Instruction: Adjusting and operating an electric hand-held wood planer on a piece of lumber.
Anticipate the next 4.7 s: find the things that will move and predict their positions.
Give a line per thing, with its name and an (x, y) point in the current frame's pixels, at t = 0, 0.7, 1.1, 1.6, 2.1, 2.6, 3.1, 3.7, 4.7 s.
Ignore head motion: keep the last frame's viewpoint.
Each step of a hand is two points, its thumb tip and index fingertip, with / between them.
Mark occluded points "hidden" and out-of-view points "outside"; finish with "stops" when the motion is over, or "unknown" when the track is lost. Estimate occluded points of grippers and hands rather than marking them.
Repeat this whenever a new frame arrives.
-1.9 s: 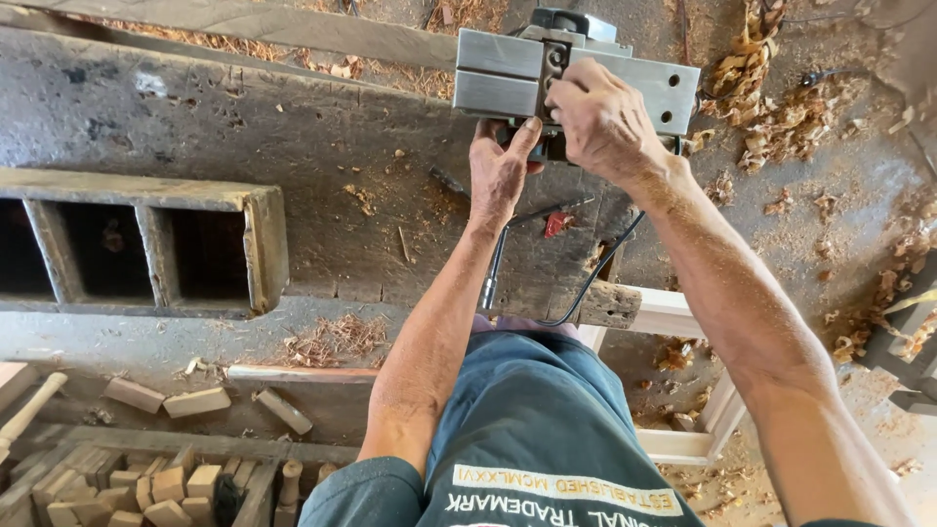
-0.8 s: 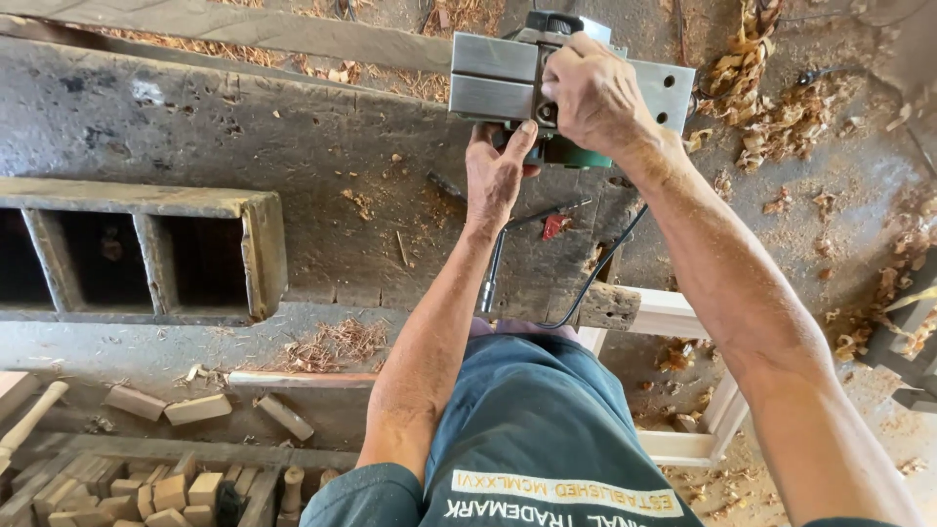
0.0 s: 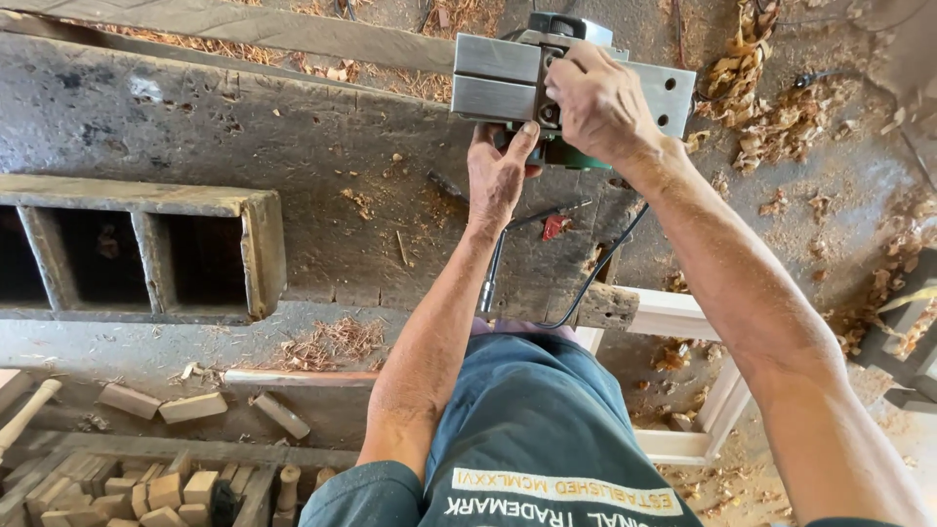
right hand: (553, 84)/(561, 85) (555, 83)/(567, 80) (551, 88)/(564, 83) (552, 88)/(561, 82) (558, 84)/(566, 82) (565, 73)/(569, 77) (567, 57)/(566, 58) (547, 112)/(553, 111) (562, 118)/(554, 108)

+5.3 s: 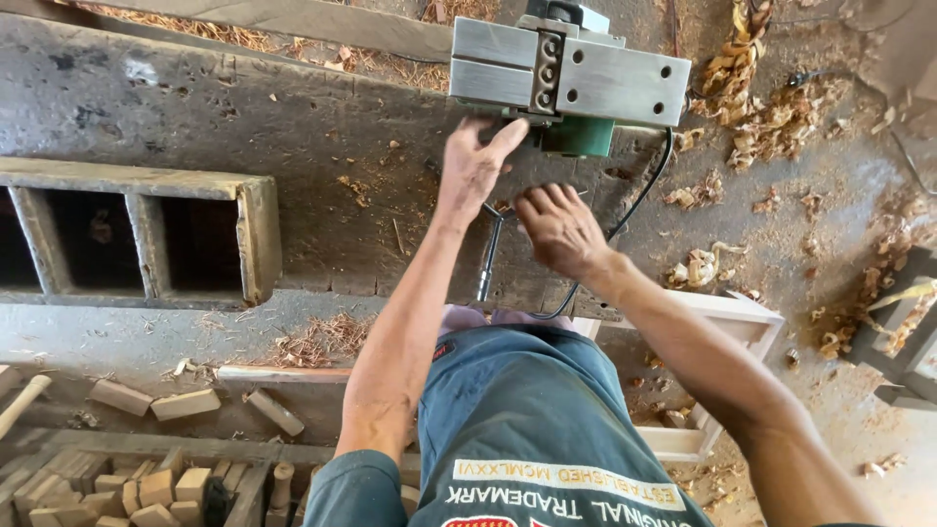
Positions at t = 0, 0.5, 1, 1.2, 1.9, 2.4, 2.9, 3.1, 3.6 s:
Y-shaped metal socket wrench: (499, 218) (501, 246) (532, 263) (538, 264) (697, 104) (679, 19) outside outside (647, 17)
left hand: (510, 119)/(496, 112) (469, 204)/(472, 212) (565, 265)/(563, 246) (574, 266)/(571, 254) (542, 134)/(516, 142) (551, 97)/(468, 9) stops
right hand: (539, 214)/(526, 205) (542, 258)/(525, 236) (561, 265)/(549, 243) (550, 267)/(545, 242) (672, 102)/(664, 125) (658, 4)/(663, 37) outside/(672, 2) outside/(672, 8) (678, 14)/(632, 7)

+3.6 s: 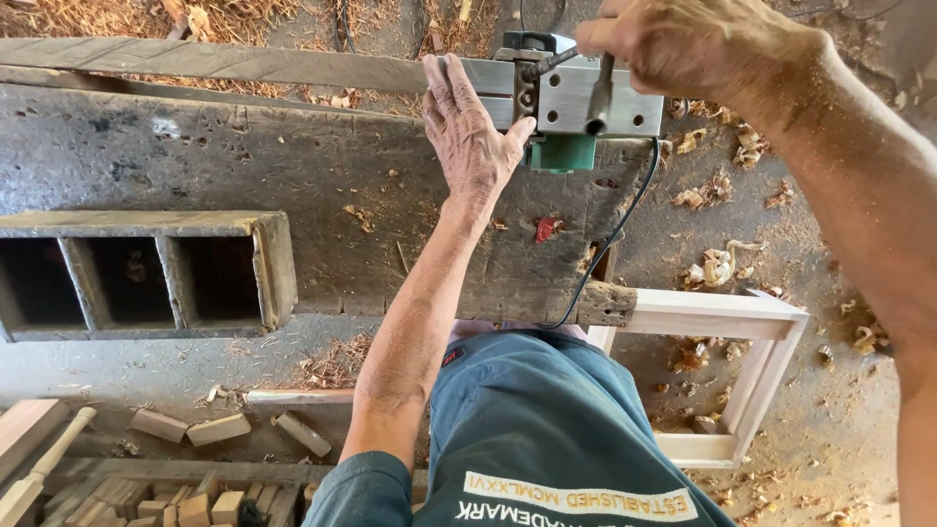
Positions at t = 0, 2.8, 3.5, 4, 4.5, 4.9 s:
Y-shaped metal socket wrench: (605, 47) (587, 72) (601, 61) (590, 63) (576, 64) (550, 63)
left hand: (530, 123)/(444, 57) outside outside unknown
right hand: (633, 42)/(590, 39) (657, 104)/(652, 124) (674, 75)/(683, 91) (655, 59)/(636, 59) (589, 38)/(586, 37) (562, 48)/(587, 40)

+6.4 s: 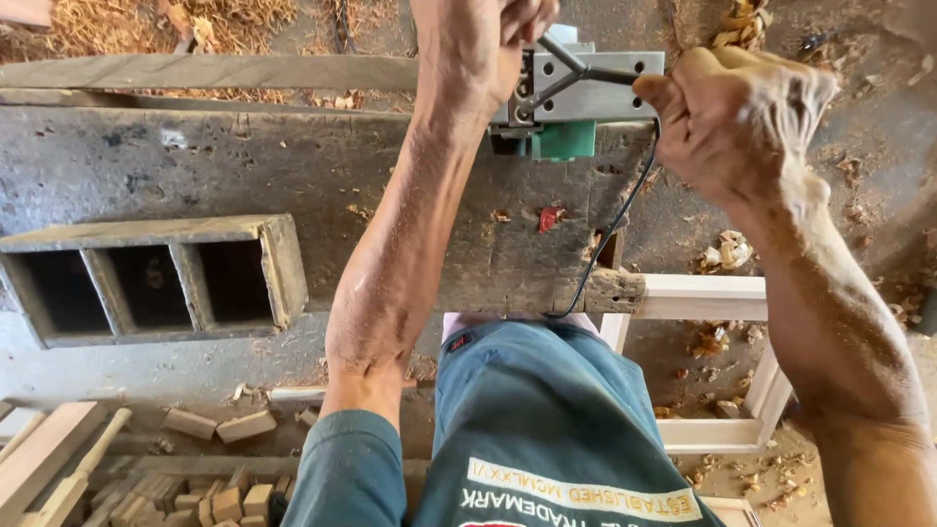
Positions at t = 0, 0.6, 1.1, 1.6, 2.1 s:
Y-shaped metal socket wrench: (581, 73) (586, 64) (565, 60) (529, 69) (552, 66)
left hand: outside/(501, 15) outside/(519, 54) (560, 97)/(555, 141) (435, 37)/(471, 33) (450, 13)/(460, 87)
right hand: (638, 80)/(690, 119) (672, 48)/(684, 69) unknown

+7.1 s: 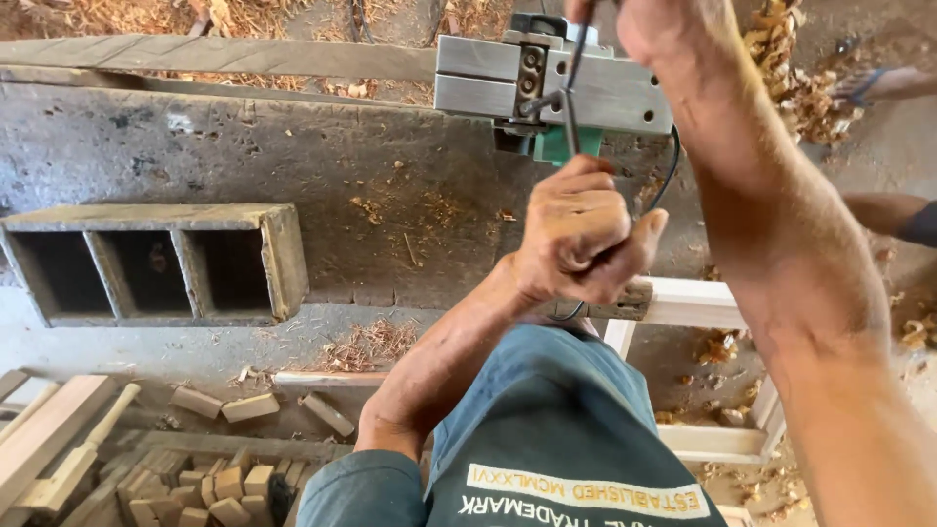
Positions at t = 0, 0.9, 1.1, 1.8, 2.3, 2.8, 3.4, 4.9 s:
Y-shaped metal socket wrench: (565, 92) (582, 44) (586, 41) (551, 77) (549, 87) (565, 94) (564, 94) (548, 85)

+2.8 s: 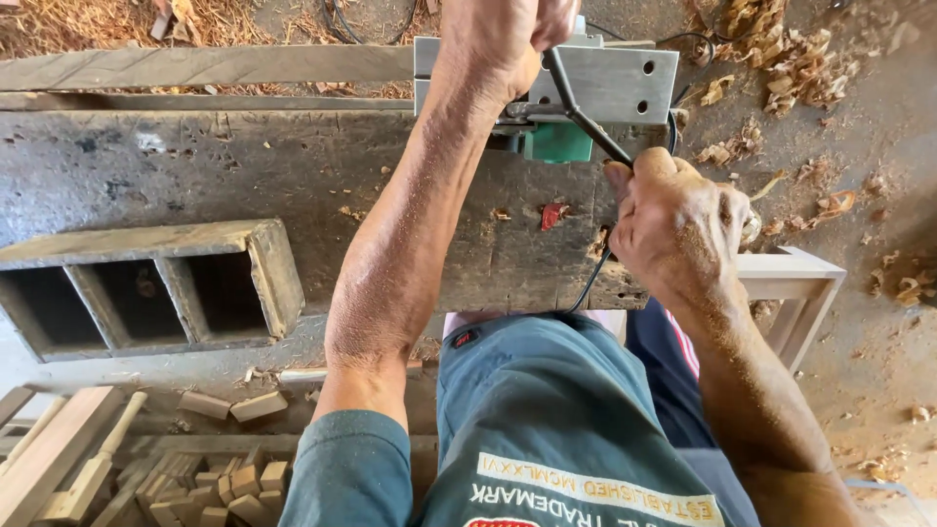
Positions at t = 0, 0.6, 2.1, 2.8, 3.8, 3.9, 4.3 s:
Y-shaped metal socket wrench: (571, 110) (572, 118) (555, 106) (552, 101) (589, 31) (583, 13) (575, 15)
left hand: outside/(534, 23) (497, 12)/(489, 95) outside/(436, 78) outside/(440, 48) outside/(515, 44) outside/(521, 49) outside/(490, 10)
right hand: (616, 169)/(646, 195) (651, 129)/(701, 151) (610, 114)/(661, 133) (616, 114)/(662, 140) (646, 37)/(706, 45) (647, 34)/(698, 40) (648, 23)/(684, 26)

